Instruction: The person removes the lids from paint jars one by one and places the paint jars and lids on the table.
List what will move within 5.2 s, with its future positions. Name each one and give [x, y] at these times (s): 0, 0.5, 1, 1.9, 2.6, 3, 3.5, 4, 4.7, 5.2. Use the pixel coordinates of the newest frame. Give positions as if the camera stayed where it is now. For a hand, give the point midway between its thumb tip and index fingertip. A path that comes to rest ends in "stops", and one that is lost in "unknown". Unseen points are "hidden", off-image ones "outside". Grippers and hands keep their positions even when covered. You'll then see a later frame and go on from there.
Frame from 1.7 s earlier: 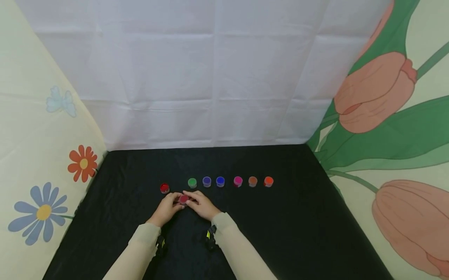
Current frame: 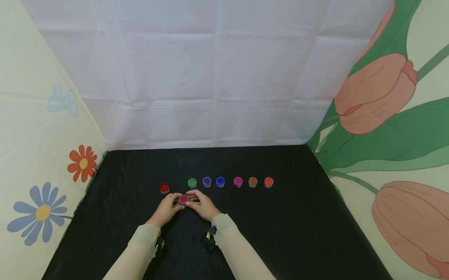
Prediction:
red paint jar: [183, 202] [183, 202] [183, 202] [184, 202] [183, 202] [183, 202] [184, 201] [182, 196] [184, 187] [182, 186]
red jar lid: [184, 199] [184, 199] [183, 198] [184, 198] [184, 198] [186, 195] [191, 194] [193, 204] [185, 218] [179, 222]
left hand: [193, 202] [193, 202] [193, 202] [193, 203] [193, 202] [192, 203] [194, 203] [192, 198] [190, 188] [189, 188]
right hand: [195, 199] [194, 199] [196, 200] [195, 200] [194, 199] [196, 196] [200, 196] [200, 206] [189, 222] [184, 225]

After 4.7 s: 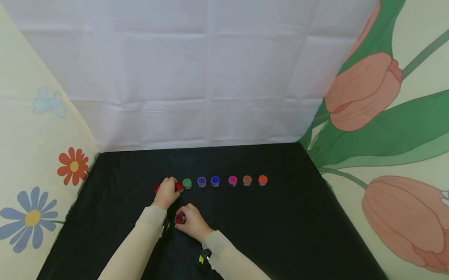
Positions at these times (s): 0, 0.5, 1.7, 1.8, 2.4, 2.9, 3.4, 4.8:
green paint jar: [187, 184] [187, 184] [187, 184] [187, 184] [187, 184] [188, 185] [188, 192] [191, 198]
green jar lid: [187, 182] [187, 182] [187, 182] [187, 182] [187, 182] [188, 183] [188, 190] [191, 196]
left hand: [185, 188] [184, 188] [184, 183] [185, 184] [192, 190] [193, 189] [193, 190] [200, 198]
right hand: [185, 222] [180, 226] [189, 216] [192, 211] [204, 191] [203, 190] [203, 196] [201, 196]

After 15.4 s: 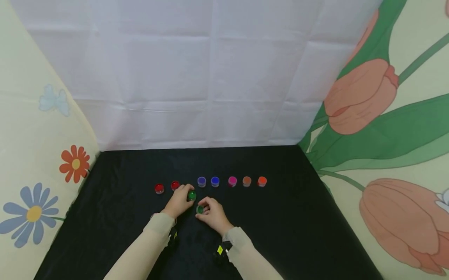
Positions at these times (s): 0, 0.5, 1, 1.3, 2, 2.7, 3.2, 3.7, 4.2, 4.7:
green paint jar: [192, 196] [193, 189] [193, 186] stops
green jar lid: [200, 209] [192, 220] stops
purple paint jar with lid: [201, 181] [201, 181] [201, 181] [201, 181] [201, 181] [201, 182] [202, 187] [206, 195] stops
left hand: [203, 196] [202, 188] [201, 186] [200, 185] [207, 192] [208, 190] [207, 192] [212, 196] [215, 200] [215, 200]
right hand: [206, 211] [197, 223] [196, 224] [196, 224] [217, 201] [217, 187] [217, 191] [219, 197] stops

